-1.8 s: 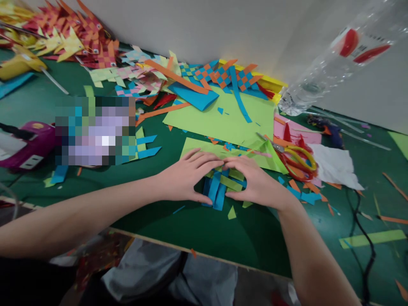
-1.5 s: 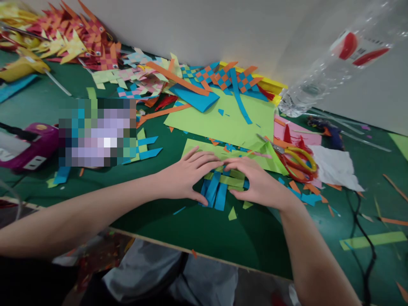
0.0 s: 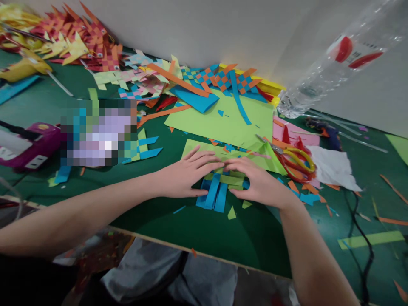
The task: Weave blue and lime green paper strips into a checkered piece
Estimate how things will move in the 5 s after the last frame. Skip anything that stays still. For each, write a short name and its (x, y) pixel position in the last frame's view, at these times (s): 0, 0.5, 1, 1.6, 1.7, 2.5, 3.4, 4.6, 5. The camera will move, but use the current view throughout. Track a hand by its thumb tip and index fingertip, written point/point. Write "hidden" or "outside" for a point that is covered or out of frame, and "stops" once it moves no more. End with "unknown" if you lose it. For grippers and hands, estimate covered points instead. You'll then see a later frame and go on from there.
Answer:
left hand: (208, 192)/(225, 166) (210, 193)/(225, 159) (207, 189)/(224, 159) (204, 180)/(222, 162) (203, 180)/(222, 163) (207, 185)/(221, 167) (210, 187)/(211, 183) (205, 181)/(207, 170) (203, 184)/(215, 165)
right hand: (233, 189)/(223, 172) (219, 187)/(215, 178) (219, 188)/(217, 179) (221, 192)/(215, 189) (220, 192)/(214, 189) (219, 198)/(220, 197) (220, 187)/(224, 173) (232, 189)/(229, 176) (226, 195)/(230, 178)

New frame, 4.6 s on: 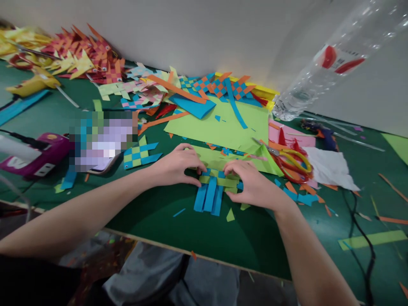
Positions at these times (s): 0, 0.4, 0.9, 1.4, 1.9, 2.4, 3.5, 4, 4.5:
left hand: (203, 184)/(205, 173) (201, 187)/(212, 169) (202, 187)/(209, 173) (211, 198)/(222, 172) (213, 198)/(221, 173) (215, 199)/(222, 172) (208, 208)/(222, 192) (208, 204)/(214, 194) (206, 176)/(214, 172)
right hand: (230, 191)/(226, 179) (224, 197)/(228, 181) (224, 194)/(231, 185) (225, 196)/(231, 185) (228, 197)/(238, 187) (230, 196)/(240, 194) (229, 190)/(228, 168) (229, 188)/(224, 169) (265, 153)/(253, 145)

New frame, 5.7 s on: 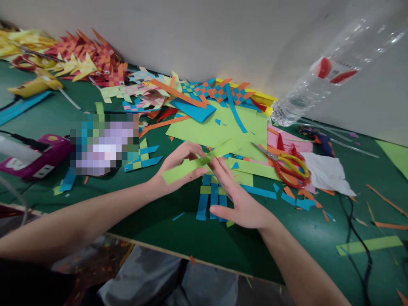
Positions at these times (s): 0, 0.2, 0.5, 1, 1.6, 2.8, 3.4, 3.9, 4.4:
blue and lime green woven paper piece: (214, 192) (214, 192) (215, 191) (214, 191) (214, 191) (218, 184) stops
folded lime green paper strip: (201, 162) (191, 159) (183, 157) (204, 160) (205, 162) (190, 175) (192, 192) (192, 192) (203, 178)
left hand: (207, 170)/(206, 158) (201, 160)/(202, 167) (198, 156)/(201, 154) (207, 192)/(208, 158) (205, 194)/(209, 161) (195, 174)/(200, 172) (199, 188)/(203, 190) (204, 192)/(205, 193) (208, 190)/(208, 183)
right hand: (209, 211)/(214, 160) (214, 193)/(212, 160) (218, 188)/(219, 168) (215, 193)/(214, 175) (215, 193)/(216, 180) (225, 186)/(223, 173) (226, 183)/(225, 167) (223, 183)/(224, 165) (220, 188)/(221, 174)

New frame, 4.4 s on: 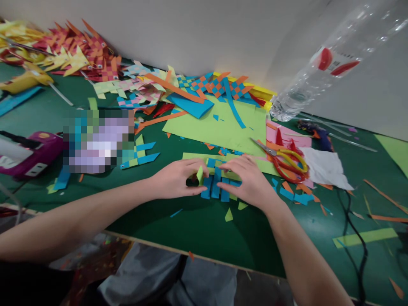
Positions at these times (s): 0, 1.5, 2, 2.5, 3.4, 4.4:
folded lime green paper strip: (200, 174) (213, 182) (219, 191) (225, 194) (224, 191) (223, 190)
left hand: (206, 187)/(206, 179) (203, 195)/(197, 177) (200, 198)/(197, 192) (205, 190)/(212, 186) (207, 196)/(217, 191) (205, 199)/(215, 193)
right hand: (218, 184)/(219, 170) (213, 177)/(210, 182) (212, 175)/(208, 181) (229, 175)/(224, 174) (223, 192)/(225, 186) (225, 179)/(224, 186)

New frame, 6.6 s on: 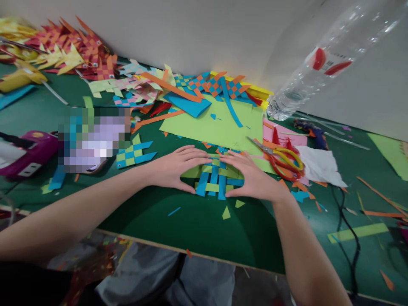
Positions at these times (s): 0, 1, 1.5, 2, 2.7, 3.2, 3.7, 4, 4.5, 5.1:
left hand: (197, 193)/(214, 162) (200, 192)/(214, 161) (201, 189)/(213, 160) (202, 191)/(214, 162) (202, 196)/(215, 166) (203, 190)/(216, 169) (199, 186)/(214, 178) (200, 183)/(211, 179) (201, 187)/(211, 179) (204, 187)/(214, 170)
right hand: (225, 197)/(218, 159) (224, 193)/(219, 162) (225, 192)/(220, 164) (223, 192)/(218, 166) (222, 194)/(218, 165) (224, 190)/(218, 168) (224, 191)/(218, 172) (223, 192)/(218, 175) stops

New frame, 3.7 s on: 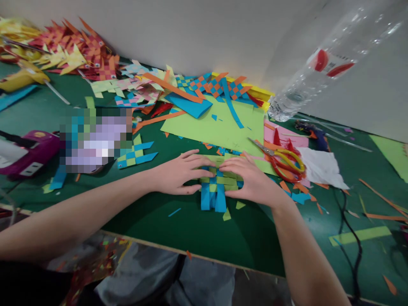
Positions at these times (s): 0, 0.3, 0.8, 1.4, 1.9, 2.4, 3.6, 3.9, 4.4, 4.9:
blue and lime green woven paper piece: (214, 184) (214, 185) (214, 184) (214, 185) (214, 186) (215, 186) (213, 185) (211, 184) (208, 176) (209, 180)
folded lime green paper strip: (213, 188) (213, 188) (212, 188) (212, 188) (212, 189) (214, 190) (212, 190) (211, 188) (208, 181) (210, 183)
left hand: (200, 187)/(215, 179) (201, 184)/(212, 180) (202, 188)/(212, 180) (205, 188)/(215, 171) (205, 187)/(215, 176) (204, 181)/(215, 171) (201, 177)/(197, 173) (201, 176)/(198, 172) (197, 173)/(193, 170) (199, 181)/(194, 178)
right hand: (225, 192)/(218, 174) (224, 194)/(219, 176) (224, 193)/(220, 177) (224, 193)/(219, 177) (224, 192)/(219, 178) (226, 192)/(219, 177) (209, 197)/(204, 170) (207, 195)/(204, 165) (207, 176)/(205, 158) (203, 188)/(206, 161)

